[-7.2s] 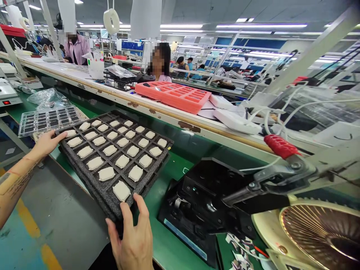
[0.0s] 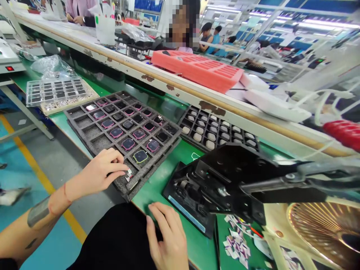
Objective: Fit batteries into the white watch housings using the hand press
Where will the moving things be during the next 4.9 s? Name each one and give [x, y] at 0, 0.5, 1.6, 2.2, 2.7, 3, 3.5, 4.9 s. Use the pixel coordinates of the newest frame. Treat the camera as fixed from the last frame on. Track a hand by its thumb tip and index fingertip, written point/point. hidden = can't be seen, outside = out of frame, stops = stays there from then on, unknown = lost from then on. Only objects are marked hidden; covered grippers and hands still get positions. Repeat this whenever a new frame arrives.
purple watch case: [152, 146] [152, 146] [156, 146] [153, 142] [153, 142] [140, 136] [68, 107] [120, 160]
purple watch case: [128, 143] [128, 143] [128, 143] [128, 143] [128, 143] [128, 143] [128, 143] [139, 148]
left hand: [123, 167]/[128, 168] [141, 154]/[138, 155] [156, 150]/[150, 145] [154, 139]/[156, 141] [156, 142]/[158, 138] [141, 135]/[141, 136] [71, 108]/[72, 109] [120, 157]/[124, 155]
right hand: [152, 217]/[148, 207] [137, 196]/[133, 185] [136, 196]/[133, 187] [137, 198]/[134, 189] [136, 198]/[133, 188] [137, 201]/[134, 187] [141, 189]/[153, 172] [145, 145]/[138, 148]

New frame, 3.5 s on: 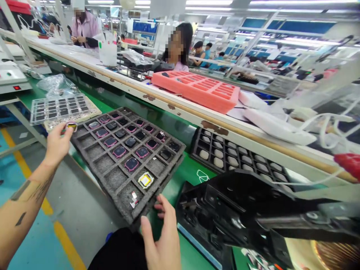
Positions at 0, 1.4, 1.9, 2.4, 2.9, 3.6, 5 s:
purple watch case: [71, 127] [122, 183] [123, 178] stops
purple watch case: [132, 164] [141, 169] [136, 164] stops
purple watch case: [119, 151] [119, 151] [124, 154] [125, 152] [127, 154] [124, 154] [124, 154]
left hand: [74, 128]/[75, 128] [123, 181]/[127, 179] [123, 157]/[121, 156] [118, 154]/[126, 160] [127, 156]/[135, 155] [115, 148]/[119, 142] [97, 137]/[104, 137]
right hand: [145, 219]/[157, 198] [148, 167]/[141, 170] [156, 163]/[148, 160] [150, 157]/[146, 151] [151, 163]/[146, 161] [158, 144]/[155, 140] [135, 142]/[134, 139]

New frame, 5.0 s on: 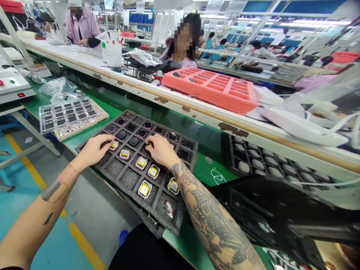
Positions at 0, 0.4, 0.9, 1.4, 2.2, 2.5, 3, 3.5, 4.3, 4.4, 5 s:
black foam tray of dark watch cases: [141, 161] [141, 161] [141, 161] [141, 161] [141, 161] [141, 161] [135, 167] [127, 170] stops
purple watch case: [113, 145] [109, 174] stops
purple watch case: hidden hidden [100, 139] [103, 138] [92, 170] stops
black watch case: [149, 146] hidden hidden hidden hidden hidden hidden [146, 159] stops
black watch case: [134, 141] [133, 140] [132, 148] [130, 157] stops
black watch case: [121, 134] [121, 134] [121, 134] [121, 134] [118, 135] hidden hidden hidden [111, 156] stops
purple watch case: [111, 128] [111, 128] [111, 128] [111, 128] [112, 127] [97, 154] stops
purple watch case: [121, 121] [121, 121] [121, 121] hidden hidden hidden hidden [100, 139] hidden hidden hidden
black watch case: [154, 139] [154, 139] [154, 139] [154, 139] [154, 139] [154, 139] [154, 139] [154, 139] [150, 141] [150, 142] [147, 144]
purple watch case: [148, 125] [148, 125] [148, 125] [148, 125] [148, 125] [148, 125] [148, 125] [148, 125] [132, 132] stops
purple watch case: [159, 130] [159, 130] [159, 130] [159, 130] [159, 130] [159, 130] [159, 130] [159, 130] [146, 133] stops
left hand: [110, 144]/[116, 143] [108, 135]/[107, 136] [100, 135]/[103, 136] [103, 131]/[107, 133] [105, 128]/[112, 131] [110, 128]/[108, 124] [103, 136]/[100, 141] [104, 141]/[101, 140] [136, 131]/[134, 132] [138, 134]/[135, 131] [125, 142]/[127, 142]
right hand: [148, 147]/[146, 143] [138, 141]/[137, 138] [135, 139]/[133, 137] [130, 128]/[133, 125] [121, 138]/[118, 130] [121, 136]/[123, 131] [120, 143]/[117, 135] [106, 162]/[106, 164] [150, 136]/[145, 136] [153, 142]/[147, 143] [154, 145]/[146, 144]

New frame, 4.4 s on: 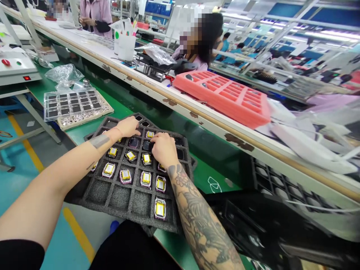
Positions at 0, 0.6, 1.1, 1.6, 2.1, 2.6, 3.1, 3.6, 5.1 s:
black foam tray of dark watch cases: [129, 171] [129, 171] [129, 171] [129, 171] [125, 169] [124, 168] stops
black watch case: [178, 141] [178, 141] [178, 141] [178, 141] [178, 141] [178, 141] [177, 141] [184, 162] [142, 206]
left hand: [141, 132]/[138, 129] [128, 139]/[130, 140] [135, 144]/[132, 141] [131, 150]/[133, 151] [111, 133]/[110, 124] stops
right hand: [155, 143]/[149, 142] [156, 146]/[148, 143] [151, 147]/[152, 140] [166, 151]/[168, 148] [178, 155]/[178, 152] [186, 163]/[178, 158] [177, 140]/[179, 135] [181, 167]/[191, 158] [161, 137]/[164, 134]

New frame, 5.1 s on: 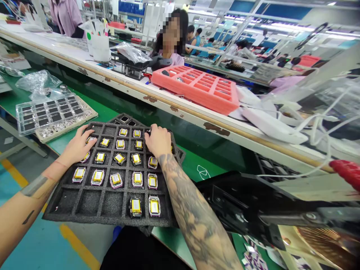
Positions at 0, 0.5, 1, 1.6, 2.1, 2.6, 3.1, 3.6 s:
black foam tray of dark watch cases: [114, 173] [116, 172] [113, 174] [112, 176] [102, 176] [119, 174] [115, 171] [119, 180]
purple watch case: [149, 133] [153, 133] [171, 179] [177, 212] [191, 233] [178, 221] [178, 225] [176, 215]
left hand: [96, 139]/[95, 132] [96, 139]/[96, 133] [96, 140]/[95, 133] [92, 137]/[94, 133] [90, 136]/[89, 127] outside [166, 218]/[181, 227] [156, 246]/outside
right hand: [148, 135]/[151, 132] [156, 137]/[154, 135] [173, 188]/[163, 187] [182, 218]/[178, 210] [195, 239]/[193, 230] [183, 238]/[180, 221] [183, 238]/[178, 228] [177, 225]/[176, 214]

